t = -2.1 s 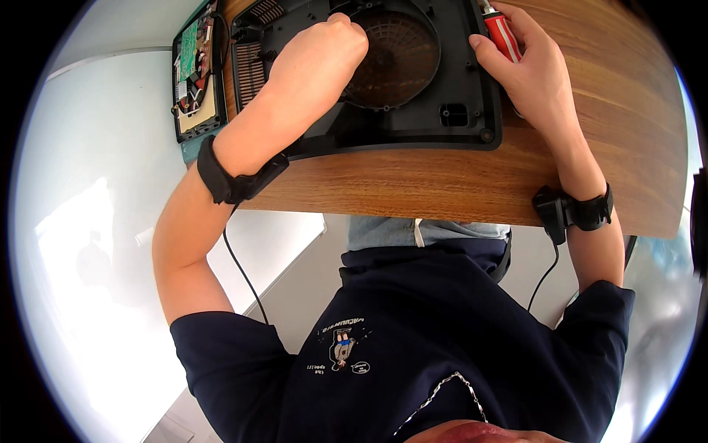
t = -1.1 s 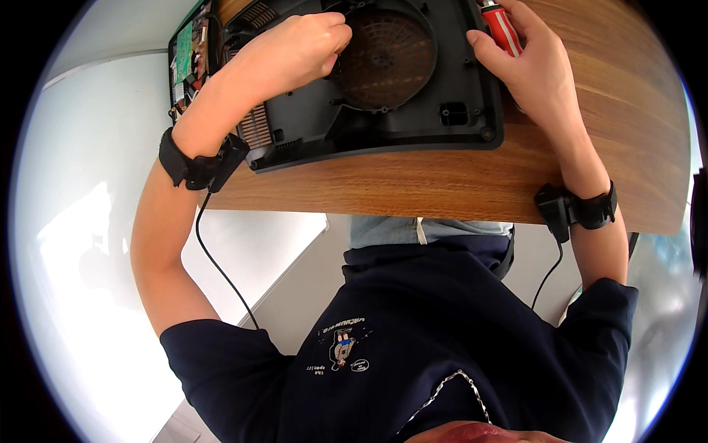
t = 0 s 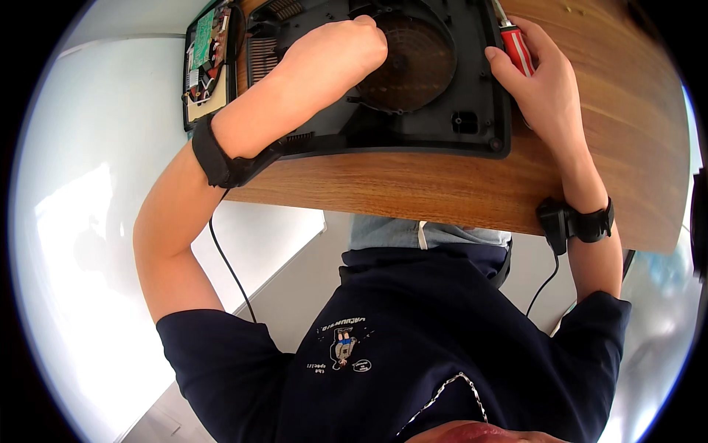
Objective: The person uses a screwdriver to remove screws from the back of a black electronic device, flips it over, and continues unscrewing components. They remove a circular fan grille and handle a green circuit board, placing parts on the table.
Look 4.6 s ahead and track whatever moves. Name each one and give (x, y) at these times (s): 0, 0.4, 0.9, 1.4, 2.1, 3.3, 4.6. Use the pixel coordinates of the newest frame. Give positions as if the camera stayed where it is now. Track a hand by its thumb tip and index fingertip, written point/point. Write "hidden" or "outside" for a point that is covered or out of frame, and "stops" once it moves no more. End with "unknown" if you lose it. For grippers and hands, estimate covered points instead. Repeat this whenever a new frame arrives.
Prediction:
red and white screwdriver: (513, 42) (513, 41) (517, 42) (528, 44) (540, 47) (442, 69) (420, 83)
left hand: (340, 51)/(353, 44) (347, 50)/(347, 46) (328, 45)/(331, 43) (333, 42)/(347, 43) (331, 60)/(331, 42) (340, 80)/(345, 45) (339, 77)/(343, 45)
right hand: (490, 49)/(505, 22) (491, 48)/(508, 23) (494, 49)/(508, 25) (514, 40)/(518, 25) (525, 54)/(518, 17) (450, 71)/(417, 49) (431, 81)/(404, 55)

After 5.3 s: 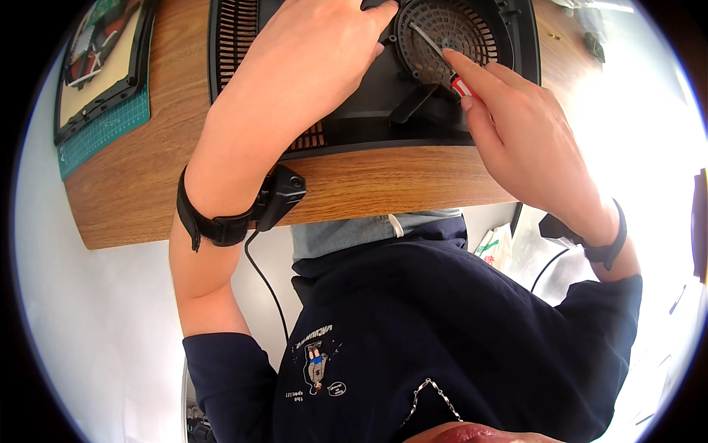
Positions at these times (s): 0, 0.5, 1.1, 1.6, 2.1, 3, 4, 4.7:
red and white screwdriver: (465, 92) (463, 89) (463, 87) (460, 84) (472, 80) (465, 90) (468, 85) (477, 75)
right hand: (482, 99)/(457, 60) (473, 95)/(457, 59) (471, 92)/(446, 51) (459, 93)/(445, 60) (476, 87)/(453, 51) (475, 95)/(444, 51) (475, 94)/(446, 51) (477, 62)/(442, 45)

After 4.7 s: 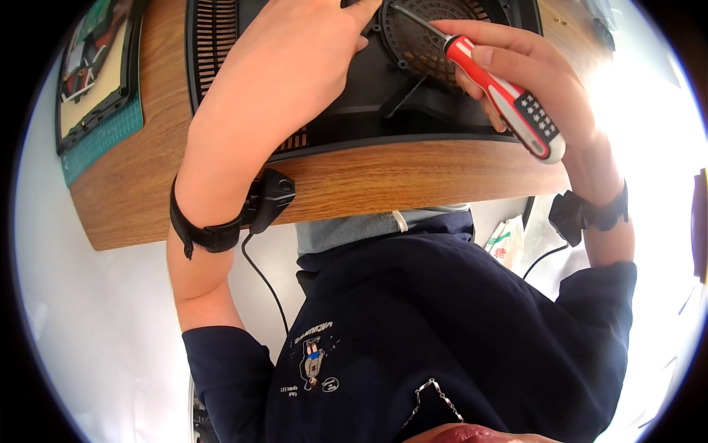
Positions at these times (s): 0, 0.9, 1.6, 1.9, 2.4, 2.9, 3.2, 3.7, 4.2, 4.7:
red and white screwdriver: (475, 62) (460, 68) (486, 45) (467, 55) (465, 56) (468, 57) (459, 55) (481, 43) hidden hidden
right hand: (472, 48)/(435, 31) (457, 76)/(428, 36) (486, 31)/(447, 16) (464, 60)/(433, 24) (470, 63)/(435, 26) (476, 61)/(433, 24) (463, 62)/(432, 36) (493, 58)/(464, 18) (512, 16)/outside (497, 2)/outside

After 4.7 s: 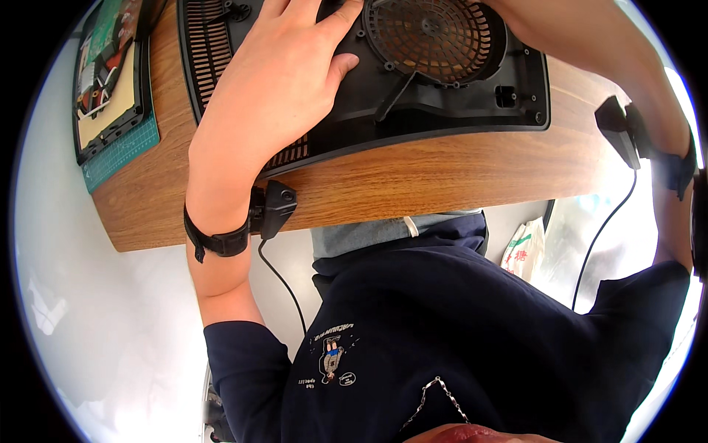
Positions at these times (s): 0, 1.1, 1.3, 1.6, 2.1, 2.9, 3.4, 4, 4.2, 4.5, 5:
black plastic casing with round vent grille: (353, 34) (353, 34) (353, 34) (353, 34) (353, 34) (353, 34) (353, 34) (364, 24) outside outside outside
red and white screwdriver: hidden (469, 12) (487, 16) (474, 28) (451, 30) (480, 50) (561, 71) (594, 137) (623, 94) hidden hidden
left hand: (350, 57)/(351, 6) (353, 62)/(360, 11) (350, 62)/(360, 11) (349, 65)/(361, 12) (348, 65)/(356, 13) (343, 57)/(366, 7) (396, 147)/(441, 78) (346, 128)/(450, 50) (334, 37)/outside unknown
right hand: outside (508, 46)/(457, 15) (523, 52)/(469, 16) (502, 51)/(456, 21) (460, 47)/(455, 36) (494, 62)/(474, 35) (541, 69)/(549, 54) (535, 160)/(573, 93) (560, 73)/(597, 44) unknown

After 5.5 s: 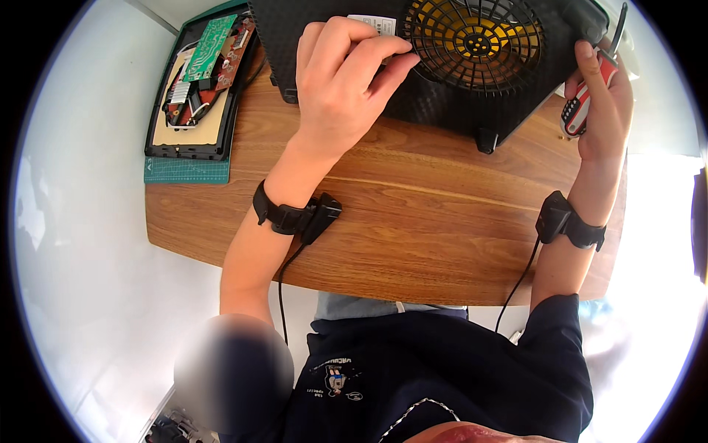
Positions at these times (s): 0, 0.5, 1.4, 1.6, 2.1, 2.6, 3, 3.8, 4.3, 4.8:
black plastic casing with round vent grille: (416, 39) (410, 39) (406, 40) (407, 38) (405, 39) (403, 39) (400, 40) (394, 39) (395, 36) (392, 33)
left hand: (405, 57)/(403, 48) (401, 52)/(400, 51) (371, 35)/(366, 30) (370, 34)/(371, 34) (389, 50)/(391, 43) (392, 50)/(396, 45) (388, 45)/(395, 45) (371, 44)/(384, 44) (385, 54)/(389, 52) (361, 27)/(341, 25)

